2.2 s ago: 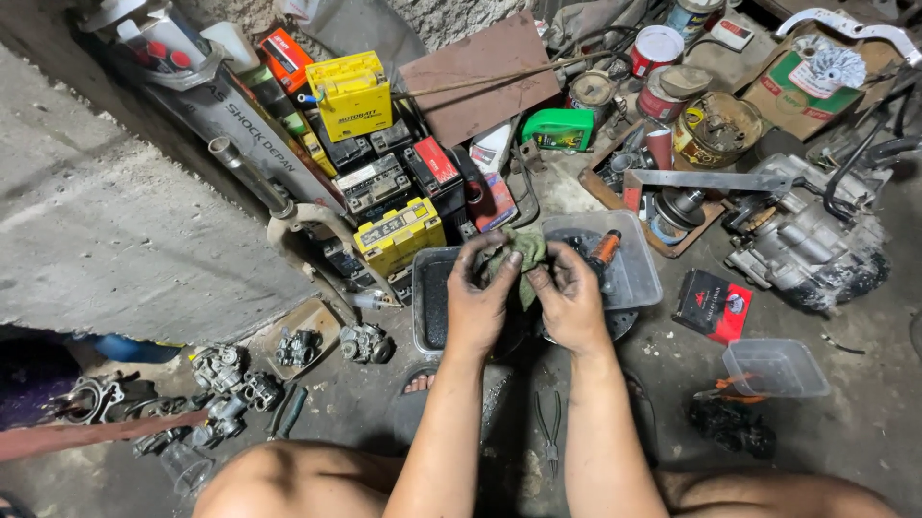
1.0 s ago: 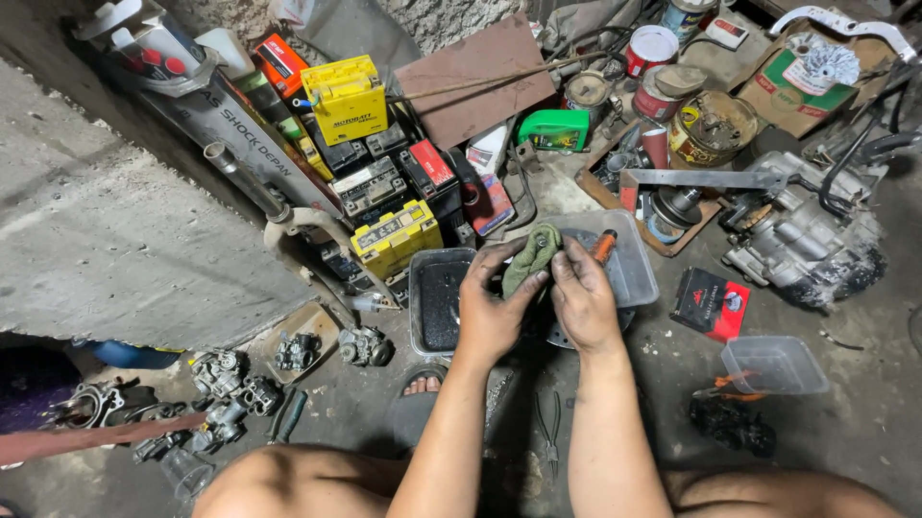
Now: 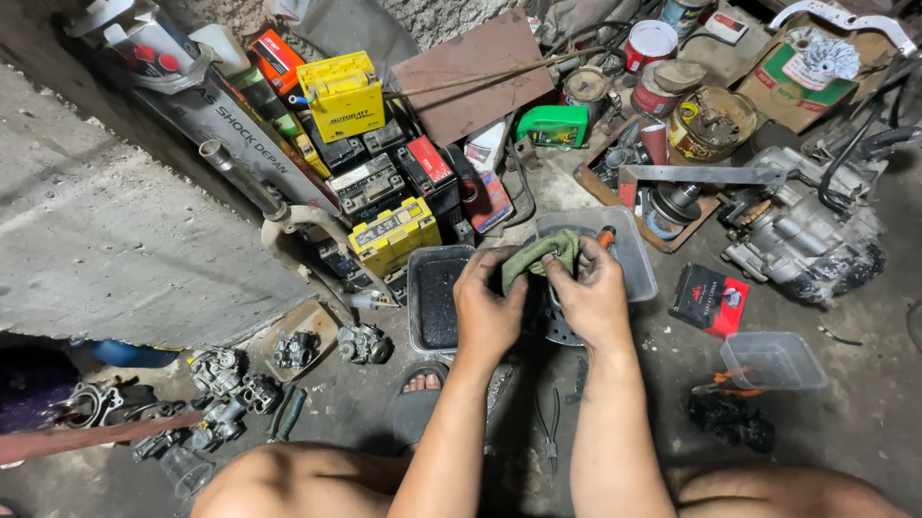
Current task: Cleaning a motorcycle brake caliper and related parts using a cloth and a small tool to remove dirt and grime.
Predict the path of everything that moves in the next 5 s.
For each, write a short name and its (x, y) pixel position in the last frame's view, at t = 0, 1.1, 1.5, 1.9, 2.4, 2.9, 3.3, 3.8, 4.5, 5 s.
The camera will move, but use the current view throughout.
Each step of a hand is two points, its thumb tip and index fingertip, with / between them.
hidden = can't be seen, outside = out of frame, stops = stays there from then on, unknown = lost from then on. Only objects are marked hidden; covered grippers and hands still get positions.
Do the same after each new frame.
green cloth rag: (539, 256) (548, 255) (550, 255) (551, 256) (543, 263) (535, 279) (541, 283) (535, 279) (546, 298) (546, 301)
small metal caliper pin: hidden hidden hidden hidden (578, 249) (543, 254) (546, 255) (550, 256) (543, 266) (545, 262)
left hand: (525, 282)/(518, 255) (537, 278)/(532, 268) (537, 283)/(536, 270) (541, 285)/(538, 270) (522, 271)/(518, 260) (520, 271)/(527, 250) (533, 279)/(531, 263) (535, 281)/(529, 267) (544, 285)/(540, 278) (546, 284)/(543, 279)
right hand: (543, 261)/(552, 245) (553, 260)/(552, 245) (547, 267)/(536, 256) (549, 267)/(543, 256) (591, 240)/(589, 237) (543, 261)/(540, 250) (543, 261)/(541, 255) (560, 252)/(560, 251) (551, 257)/(549, 256) (550, 255)/(540, 255)

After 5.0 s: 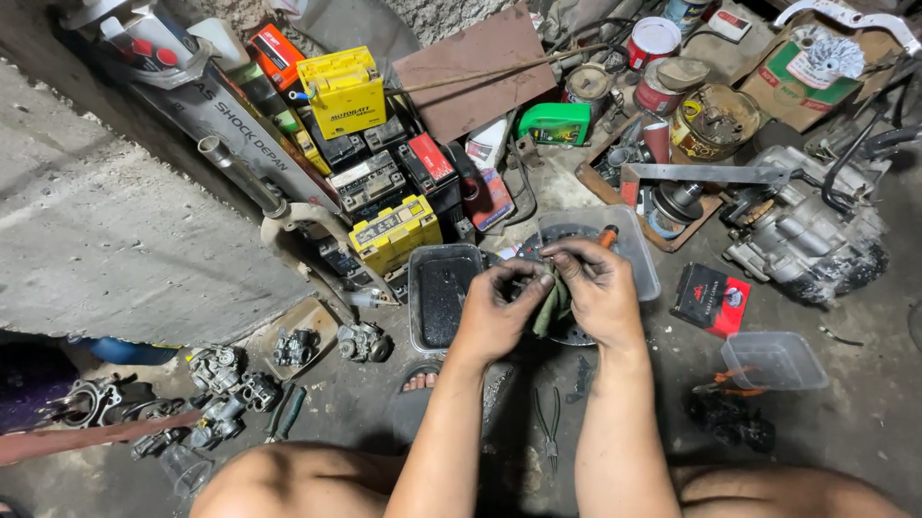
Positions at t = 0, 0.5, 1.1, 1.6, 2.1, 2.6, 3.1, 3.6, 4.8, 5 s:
green cloth rag: (549, 299) (549, 307) (515, 280) (513, 255) (496, 282) (495, 286) (496, 286) (520, 270) (513, 268) (512, 282)
dark metal caliper bracket: hidden (564, 261) (564, 261) (564, 261) (564, 261) (532, 264) (528, 270) (531, 244) (536, 253) (528, 265)
small metal caliper pin: (547, 260) (607, 246) (639, 268) (610, 257) hidden hidden hidden hidden hidden hidden
left hand: (549, 283)/(545, 277) (549, 290)/(545, 283) (491, 250)/(486, 251) (486, 240)/(481, 238) (479, 244)/(468, 243) (475, 246)/(467, 245) (474, 247)/(469, 252) (515, 267)/(507, 246) (507, 262)/(498, 233) (505, 260)/(493, 246)
right hand: (553, 253)/(543, 253) (596, 238)/(589, 237) (627, 273)/(627, 271) (598, 264)/(603, 252) (538, 282)/(541, 263) (533, 283)/(535, 274) (536, 276)/(532, 264) (534, 256)/(538, 249) (534, 265)/(541, 260) (531, 284)/(536, 272)

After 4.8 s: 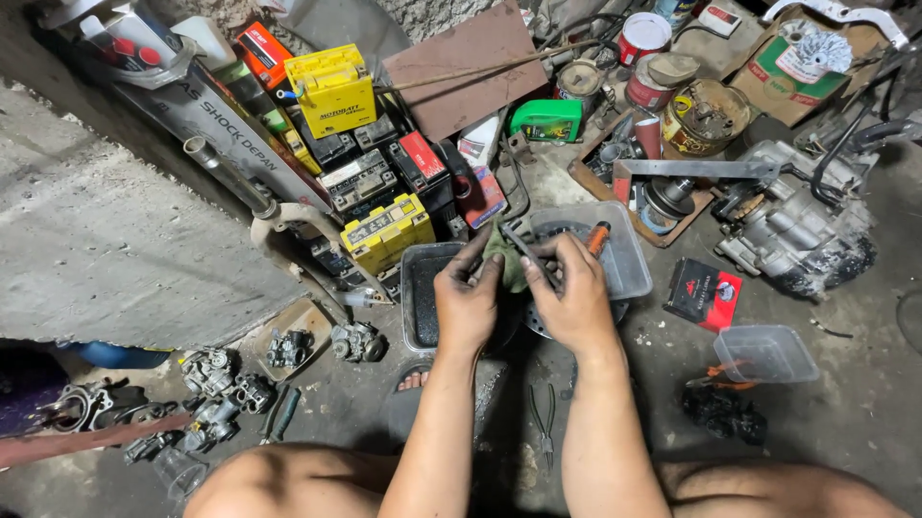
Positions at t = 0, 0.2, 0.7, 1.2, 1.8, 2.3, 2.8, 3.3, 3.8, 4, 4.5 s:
green cloth rag: (504, 265) (504, 278) (498, 290) (511, 283) (507, 269) (501, 277) (506, 276) (526, 281) (522, 301) (521, 287) (527, 261)
dark metal caliper bracket: (523, 248) (516, 260) (521, 261) (518, 251) (525, 243) (525, 266) (524, 247) (545, 236) (511, 252) (508, 257) (481, 256)
left hand: (498, 259)/(489, 230) (495, 257)/(484, 243) (490, 252)/(485, 251) (504, 252)/(496, 254) (484, 242)/(479, 244) (510, 260)/(499, 252) (478, 242)/(482, 248) (495, 254)/(495, 240) (510, 256)/(506, 247) (498, 252)/(497, 251) (469, 237)/(469, 247)
right hand: (525, 261)/(532, 256) (522, 280)/(527, 268) (527, 279)/(535, 271) (540, 267)/(541, 262) (548, 262)/(551, 254) (536, 285)/(542, 274) (545, 265)/(549, 258) (575, 240)/(574, 238) (525, 259)/(525, 259) (533, 254)/(519, 246) (558, 252)/(559, 246)

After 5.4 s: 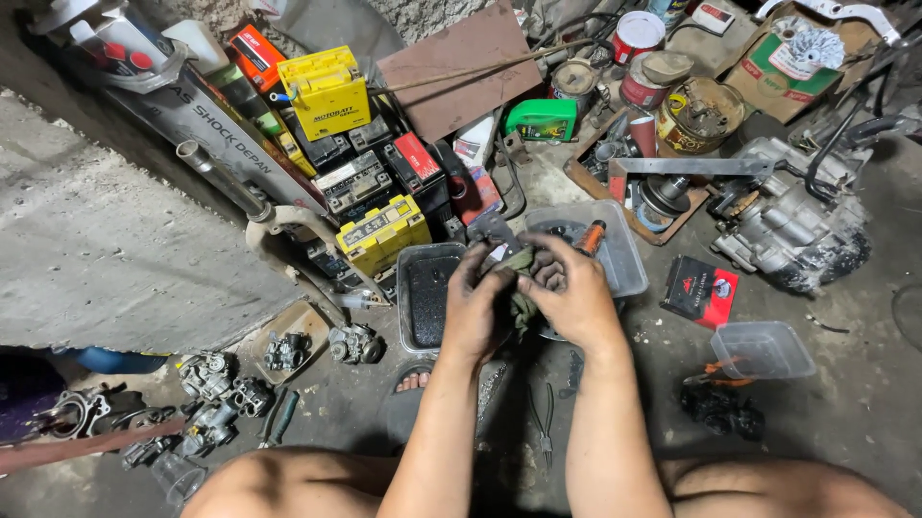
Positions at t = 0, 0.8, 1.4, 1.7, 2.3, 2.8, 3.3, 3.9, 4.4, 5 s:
green cloth rag: (520, 282) (533, 266) (522, 254) (516, 250) (523, 255) (531, 247) (516, 219) (520, 241) (544, 244) (551, 245)
dark metal caliper bracket: (493, 240) (538, 218) (527, 208) (524, 206) (523, 222) (525, 214) (505, 190) (509, 213) (530, 223) (534, 220)
left hand: (502, 275)/(493, 249) (522, 267)/(525, 241) (505, 256)/(510, 240) (496, 250)/(510, 237) (494, 251)/(492, 227) (505, 247)/(502, 220) (489, 224)/(483, 199) (484, 232)/(482, 205) (501, 218)/(488, 191) (515, 224)/(515, 215)
right hand: (519, 281)/(527, 236) (529, 269)/(543, 239) (532, 242)/(527, 227) (523, 235)/(535, 211) (560, 219)/(580, 191) (567, 192)/(569, 179) (541, 158)/(550, 148) (557, 184)/(561, 189) (569, 206)/(580, 181) (585, 209)/(587, 200)

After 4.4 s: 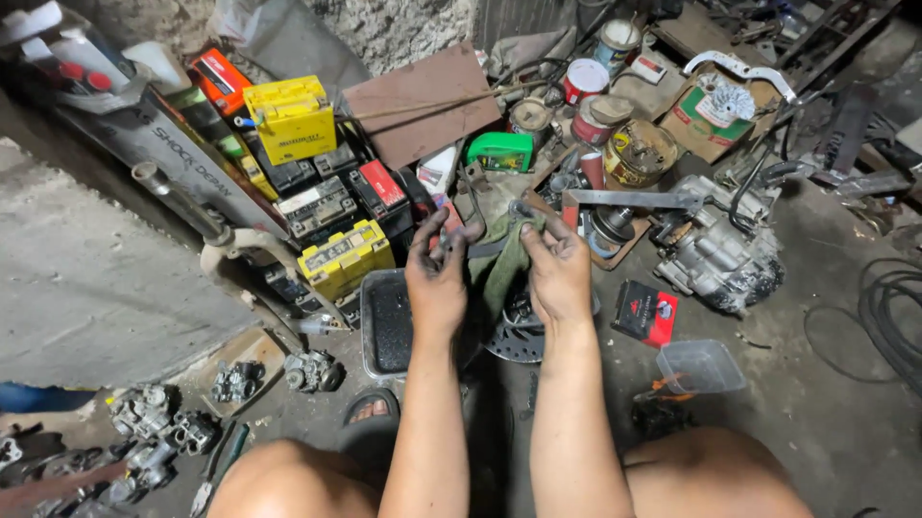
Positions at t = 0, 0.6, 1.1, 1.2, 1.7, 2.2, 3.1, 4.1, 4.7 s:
green cloth rag: (500, 265) (507, 266) (507, 266) (510, 269) (503, 276) (500, 286) (490, 275) (483, 295) (487, 293)
dark metal caliper bracket: (487, 245) (490, 242) (483, 243) (472, 244) (464, 254) (467, 251) (461, 235) (468, 242) (451, 248)
left hand: (460, 239)/(447, 214) (473, 245)/(473, 237) (461, 242)/(462, 236) (446, 238)/(451, 236) (447, 239)/(458, 240) (452, 235)/(460, 234) (459, 242)/(445, 210) (462, 261)/(460, 252) (448, 249)/(444, 241)
right hand: (523, 229)/(532, 207) (538, 232)/(539, 224) (541, 229)/(534, 215) (560, 225)/(557, 210) (514, 262)/(516, 248) (503, 264)/(508, 252) (511, 255)/(510, 238) (493, 290)/(488, 267) (499, 286)/(498, 261)

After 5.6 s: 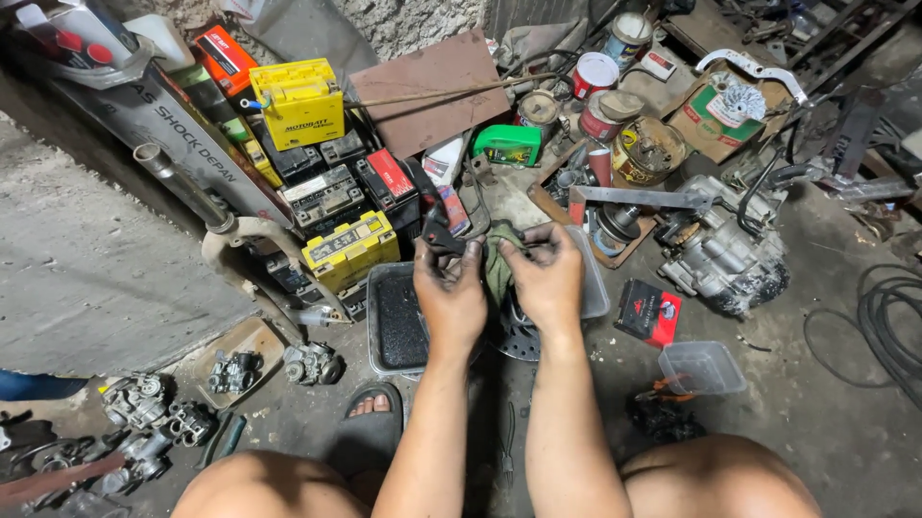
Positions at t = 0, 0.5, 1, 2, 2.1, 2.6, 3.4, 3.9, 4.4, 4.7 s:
green cloth rag: (498, 259) (498, 268) (507, 273) (501, 288) (500, 286) (511, 255) (530, 255) (516, 282) stops
dark metal caliper bracket: (458, 242) (452, 241) (457, 239) (468, 241) (468, 243) (498, 252) (500, 247) (498, 257) stops
left hand: (474, 246)/(452, 231) (462, 235)/(444, 239) (465, 238)/(449, 244) (462, 246)/(454, 233) (464, 248)/(459, 236) (499, 264)/(500, 257) (491, 260)/(493, 246) (482, 262)/(488, 254) stops
right hand: (507, 243)/(526, 241) (500, 255)/(514, 241) (520, 241)/(529, 229) (503, 265)/(499, 242) (503, 265)/(502, 247) (516, 237)/(546, 220) (539, 229)/(535, 219) (538, 252)/(534, 263) (536, 245)/(525, 237) (524, 243)/(515, 237)

